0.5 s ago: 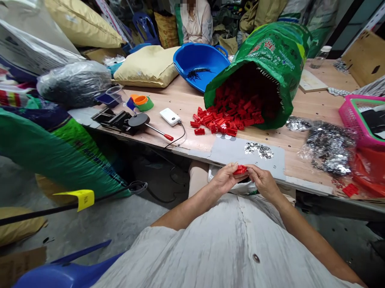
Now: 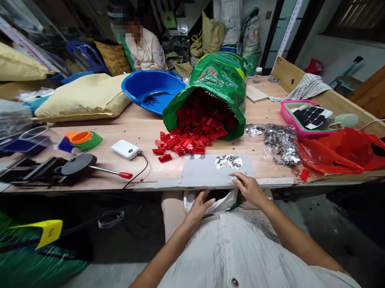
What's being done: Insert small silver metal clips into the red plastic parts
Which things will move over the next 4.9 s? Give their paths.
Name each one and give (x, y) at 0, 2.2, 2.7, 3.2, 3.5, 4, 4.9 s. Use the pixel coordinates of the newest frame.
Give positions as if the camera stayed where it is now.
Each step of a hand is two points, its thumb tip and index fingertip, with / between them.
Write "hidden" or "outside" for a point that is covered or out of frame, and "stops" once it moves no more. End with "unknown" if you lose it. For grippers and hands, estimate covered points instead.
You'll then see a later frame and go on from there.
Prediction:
right hand: (234, 180)/(230, 176) (273, 149)/(276, 144) (267, 152)/(269, 140) (266, 153)/(272, 149) (266, 151)/(271, 147) (269, 150)/(273, 147) (279, 148)/(283, 144)

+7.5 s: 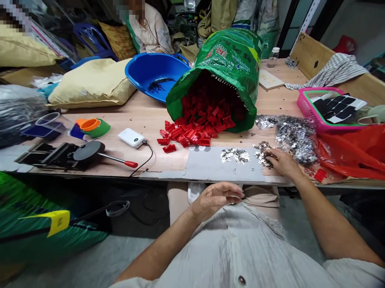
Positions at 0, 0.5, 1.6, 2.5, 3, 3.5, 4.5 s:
left hand: (226, 201)/(237, 194) (226, 199)/(230, 192) (255, 164)/(257, 162) stops
right hand: (269, 156)/(264, 152) (268, 154)/(268, 155) (272, 159)/(266, 154) (262, 163)/(260, 162) (266, 162)/(264, 162) (273, 162)/(269, 160) (265, 160)/(266, 164)

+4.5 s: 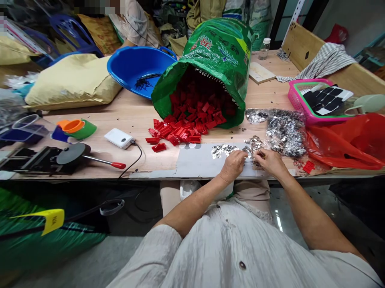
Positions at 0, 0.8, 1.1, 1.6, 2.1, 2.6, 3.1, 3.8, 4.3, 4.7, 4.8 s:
left hand: (243, 158)/(248, 158) (243, 160)/(243, 162) (243, 160)/(243, 161) (241, 155)/(244, 151) (242, 156)/(244, 155) (238, 159)/(242, 160) (236, 154)/(239, 152) (241, 152)/(242, 152) (238, 148)/(240, 149) (237, 145)/(239, 145) (237, 144)/(239, 144)
right hand: (255, 156)/(256, 160) (255, 154)/(253, 153) (248, 152)/(244, 149) (253, 152)/(251, 152) (253, 152)/(253, 152) (252, 153)/(252, 154) (252, 152)/(251, 152) (249, 149)/(245, 146) (248, 146)/(247, 146) (245, 151)/(244, 151) (245, 150)/(245, 152)

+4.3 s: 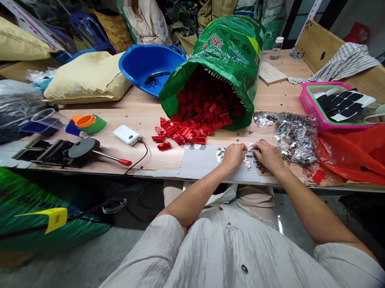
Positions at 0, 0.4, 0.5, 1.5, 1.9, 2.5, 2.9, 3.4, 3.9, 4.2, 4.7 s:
handful of small silver metal clips: (257, 158) (255, 155) (255, 155) (261, 158) (264, 157) (264, 157) (268, 157) (269, 157) (269, 158) (267, 158) (262, 157)
left hand: (245, 152)/(246, 152) (244, 148)/(246, 148) (243, 148)/(245, 148) (247, 159)/(249, 157) (254, 159)/(257, 157) (259, 163)/(259, 164) (267, 163)/(268, 162) (266, 162)/(265, 162) (264, 160)/(265, 160) (261, 159)/(261, 159) (251, 168)/(252, 169)
right hand: (254, 150)/(253, 150) (251, 155)/(251, 155) (252, 154)/(251, 156) (255, 140)/(255, 141) (271, 153)/(267, 151) (274, 162)/(271, 162) (279, 163)/(276, 161) (283, 168)/(280, 166) (282, 171)/(279, 167) (280, 170)/(276, 164) (272, 167)/(271, 166)

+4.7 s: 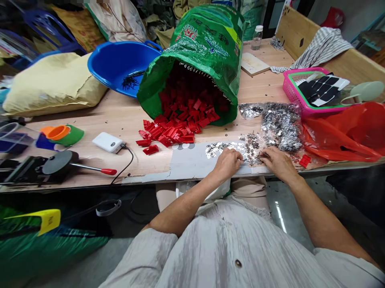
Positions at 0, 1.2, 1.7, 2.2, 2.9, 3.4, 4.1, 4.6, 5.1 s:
left hand: (241, 161)/(242, 162) (255, 155)/(256, 151) (251, 153)/(250, 156) (237, 162)/(239, 164) (232, 165)/(237, 164) (228, 165)/(235, 163) (240, 162)/(241, 160) (247, 151)/(250, 149) (249, 150)/(248, 151)
right hand: (261, 158)/(261, 156) (264, 153)/(262, 151) (262, 158)/(262, 157) (266, 158)/(263, 156) (264, 154)/(262, 152) (268, 157)/(264, 157) (260, 153)/(260, 152) (261, 152)/(260, 150) (260, 151)/(256, 149)

